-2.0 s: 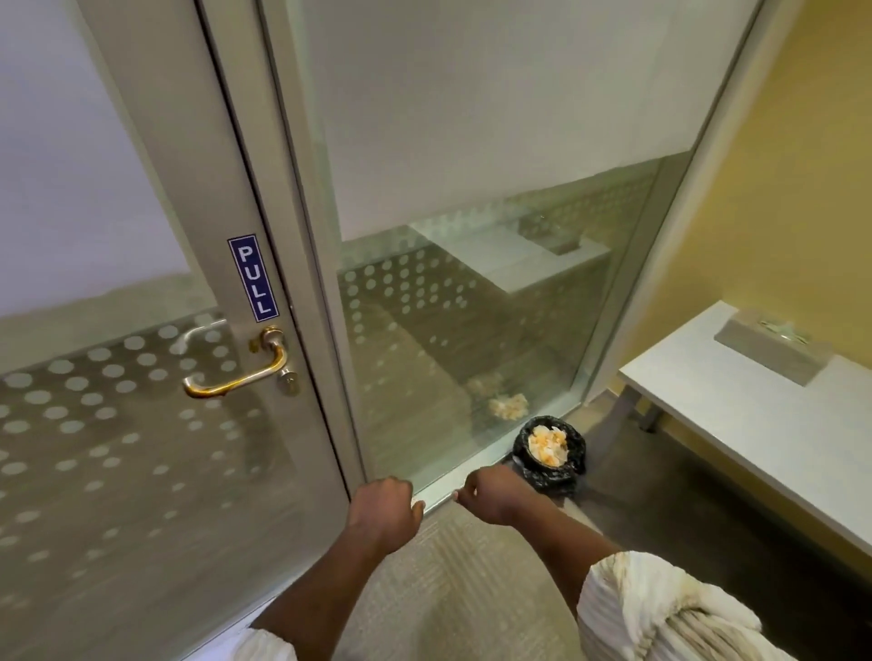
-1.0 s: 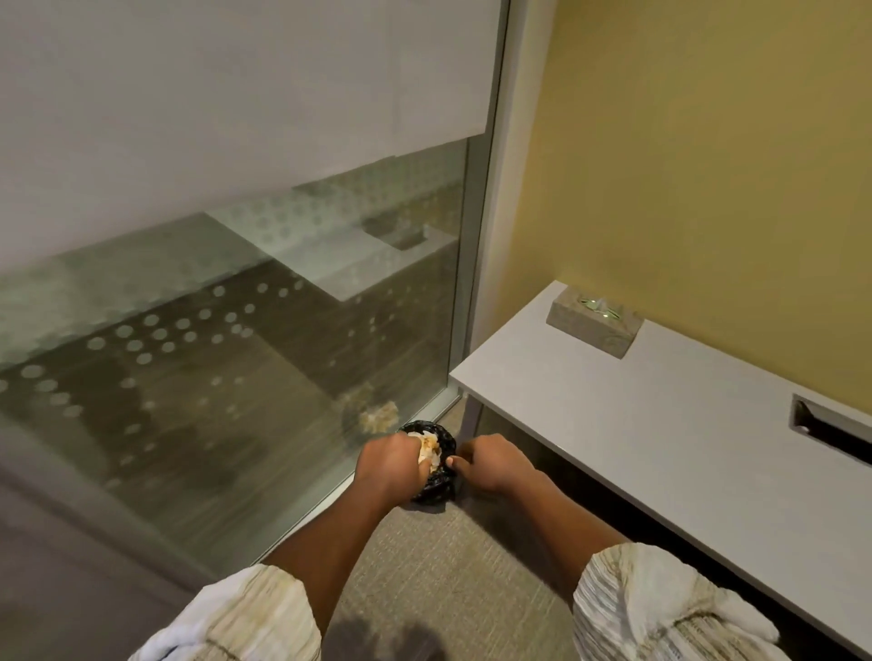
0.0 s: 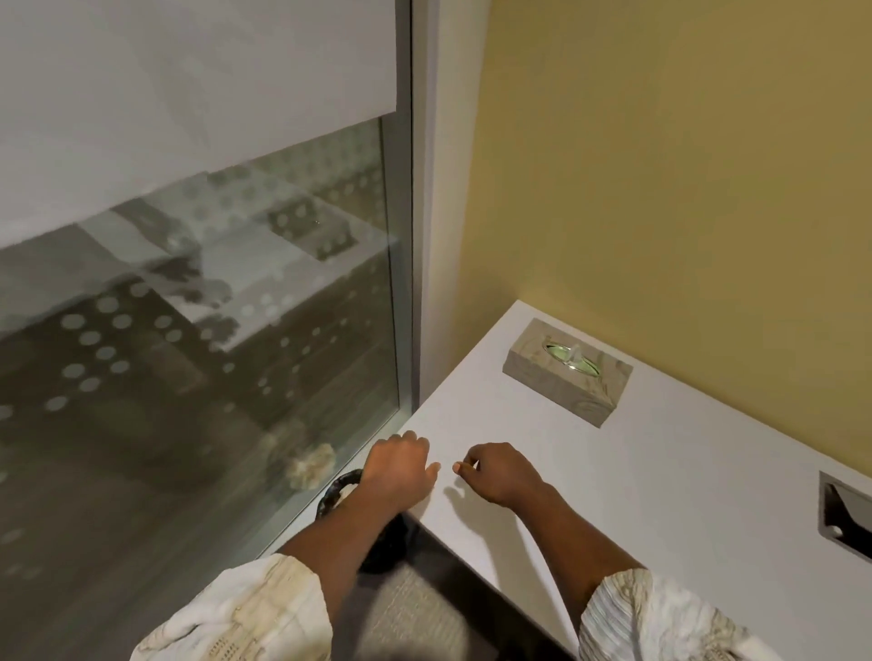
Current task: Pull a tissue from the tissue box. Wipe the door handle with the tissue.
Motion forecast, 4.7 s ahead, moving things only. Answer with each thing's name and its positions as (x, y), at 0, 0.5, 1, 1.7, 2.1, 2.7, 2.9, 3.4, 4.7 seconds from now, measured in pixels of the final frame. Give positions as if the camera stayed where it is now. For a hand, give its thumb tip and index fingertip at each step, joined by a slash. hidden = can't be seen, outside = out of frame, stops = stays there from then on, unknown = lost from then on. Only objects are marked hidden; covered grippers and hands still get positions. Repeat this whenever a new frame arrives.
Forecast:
white tissue: (574, 357) (574, 357) (574, 357) (575, 337) (580, 328) (565, 351) (550, 368) (479, 401) outside
left hand: (436, 454)/(419, 444) (501, 452)/(482, 436) (524, 429)/(499, 408) (524, 424)/(500, 404) (521, 429)/(499, 405) (517, 388)/(510, 392) (543, 360)/(543, 367) (457, 387)/(467, 391) outside
right hand: (456, 462)/(469, 471) (532, 407)/(536, 413) (579, 356)/(580, 334) (582, 329)/(573, 329) (594, 315)/(583, 309) (586, 330)/(577, 327) (561, 344)/(553, 341) (492, 369)/(488, 374) outside

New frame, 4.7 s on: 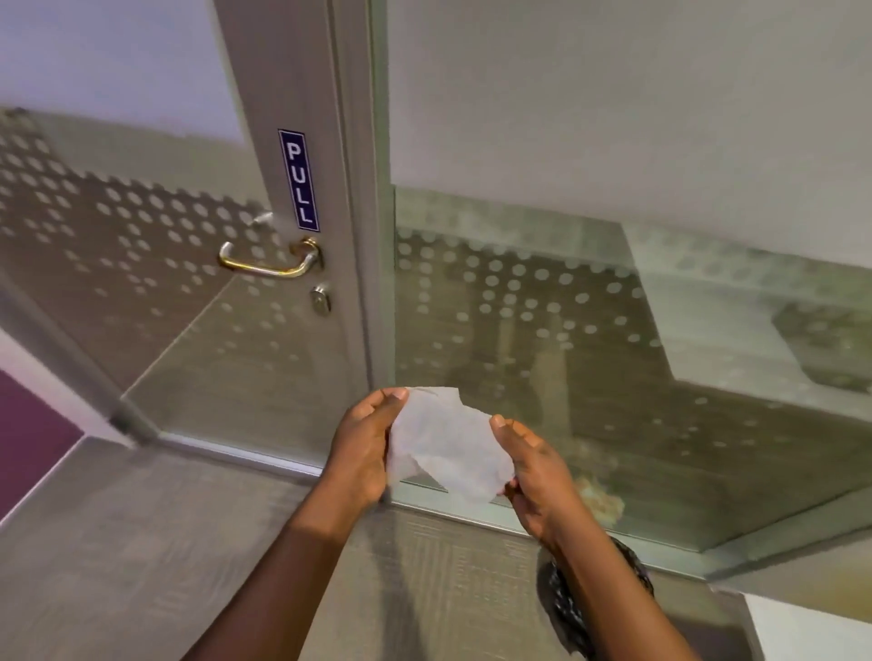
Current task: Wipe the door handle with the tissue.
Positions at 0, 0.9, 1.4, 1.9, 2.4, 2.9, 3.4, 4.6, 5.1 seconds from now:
white tissue: (447, 443) (319, 334) (270, 280) (244, 255) (221, 257) (227, 261) (257, 270) (273, 265) (243, 276)
left hand: (404, 398)/(413, 398) (324, 306)/(310, 319) (231, 264)/(226, 261) (204, 218)/(199, 231) (184, 212)/(202, 244) (183, 201)/(174, 227) (219, 231)/(214, 238) (248, 108)/(258, 50) (253, 109)/(261, 49)
right hand: (492, 422)/(478, 428) (326, 300)/(328, 307) (301, 258)/(296, 266) (295, 247)/(286, 255) (298, 211)/(291, 226) (301, 224)/(292, 238) (313, 258)/(316, 258) (213, 259)/(238, 271) (235, 279)/(249, 262)

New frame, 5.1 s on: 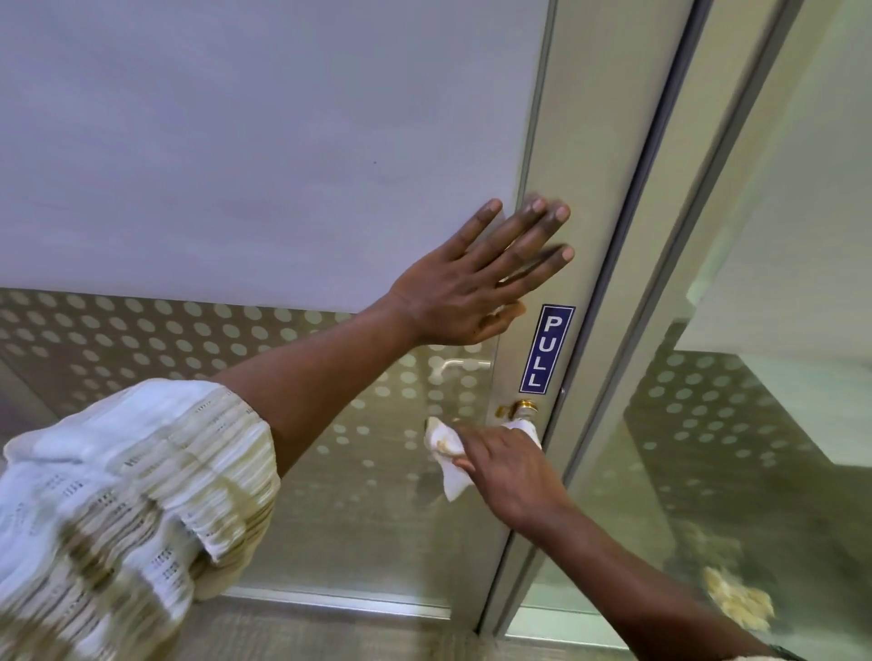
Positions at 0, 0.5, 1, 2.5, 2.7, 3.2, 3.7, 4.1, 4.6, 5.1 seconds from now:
white tissue: (456, 451) (510, 452) (497, 454) (452, 458) (448, 451) (509, 452) (519, 445) (504, 457) (501, 436) (495, 469)
right hand: (454, 458)/(456, 432) (440, 431)/(447, 450) (428, 417)/(433, 424) (453, 465)/(474, 433) (466, 459)/(477, 448) (435, 462)/(438, 433) (419, 416)/(454, 461) (416, 413)/(430, 425) (483, 458)/(482, 438) (524, 440)/(509, 445)

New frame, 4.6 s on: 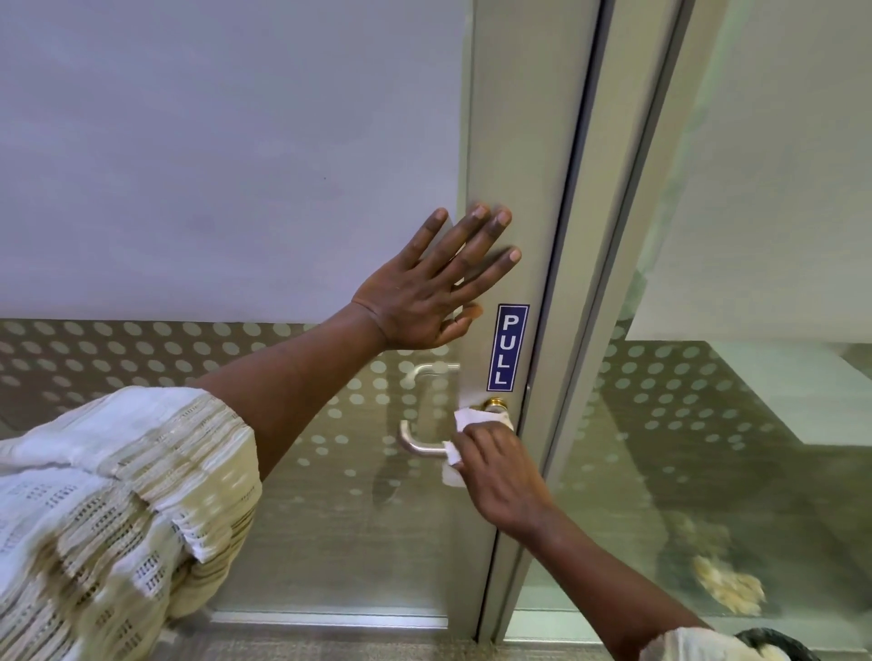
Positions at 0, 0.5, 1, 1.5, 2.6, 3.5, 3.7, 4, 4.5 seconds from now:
white tissue: (470, 433) (465, 466) (451, 433) (436, 442) (399, 468) (530, 461) (531, 451) (485, 411) (498, 417)
right hand: (454, 456)/(453, 437) (491, 435)/(478, 441) (470, 415)/(470, 418) (490, 432)/(466, 431) (419, 435)/(410, 438) (530, 441)/(515, 410) (528, 405)/(545, 397) (493, 414)/(487, 389) (506, 427)/(504, 408)

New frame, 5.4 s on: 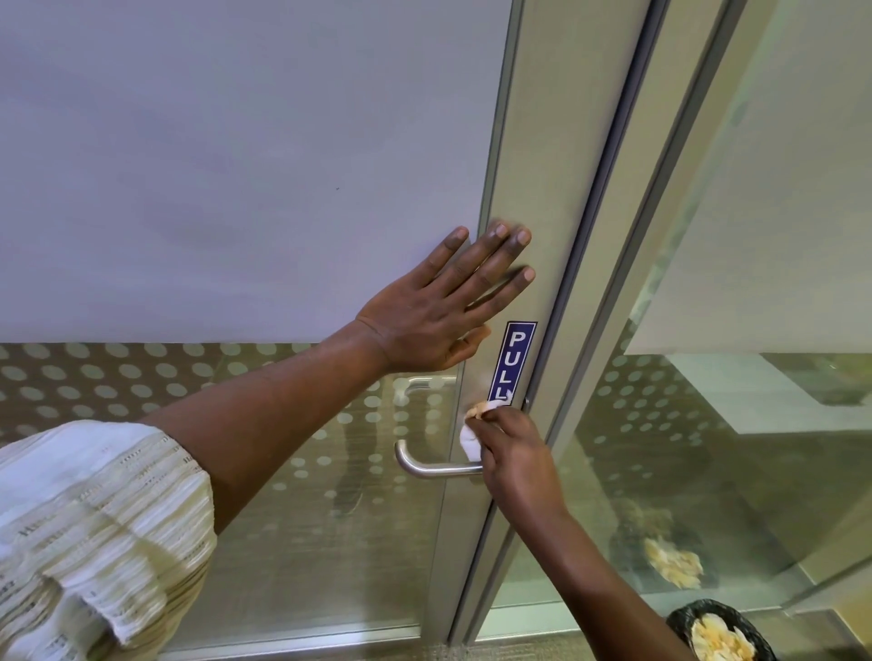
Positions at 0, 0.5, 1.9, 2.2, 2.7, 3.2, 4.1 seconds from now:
white tissue: (477, 427) (501, 448) (462, 476) (466, 457) (469, 435) (469, 442) (476, 417)
right hand: (488, 435)/(475, 420) (497, 466)/(498, 437) (465, 488)/(473, 484) (454, 482)/(462, 456) (434, 478)/(462, 431) (445, 484)/(453, 442) (479, 441)/(463, 431)

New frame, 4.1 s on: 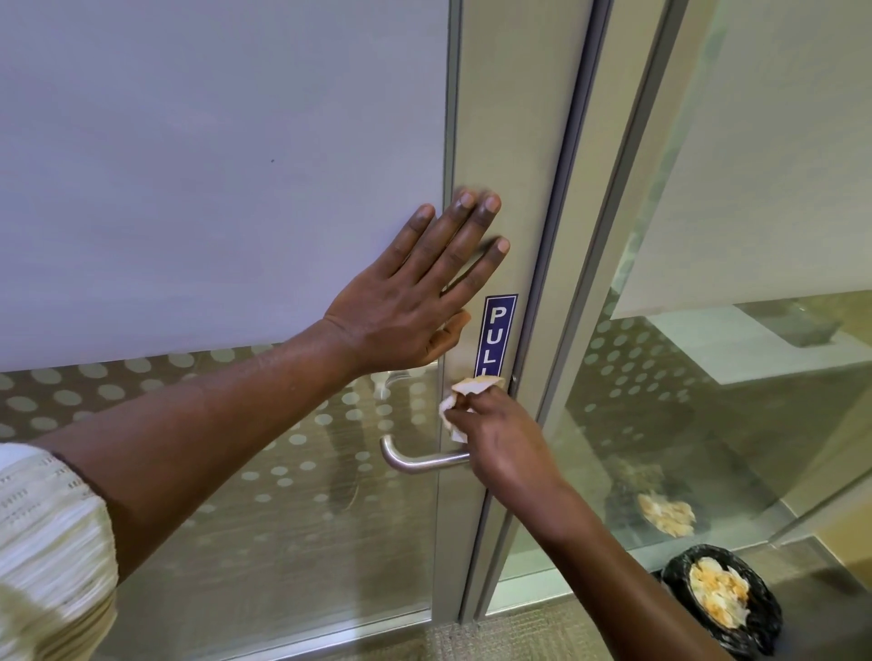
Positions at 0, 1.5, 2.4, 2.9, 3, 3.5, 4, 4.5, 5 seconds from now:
white tissue: (463, 403) (483, 438) (483, 448) (456, 452) (476, 464) (498, 429) (476, 433) (374, 455) (474, 431)
right hand: (469, 428)/(451, 420) (492, 435)/(483, 426) (487, 449)/(476, 430) (465, 450)/(456, 432) (489, 448)/(479, 433) (500, 438)/(487, 417) (477, 502)/(464, 459) (397, 485)/(377, 446) (492, 459)/(486, 432)

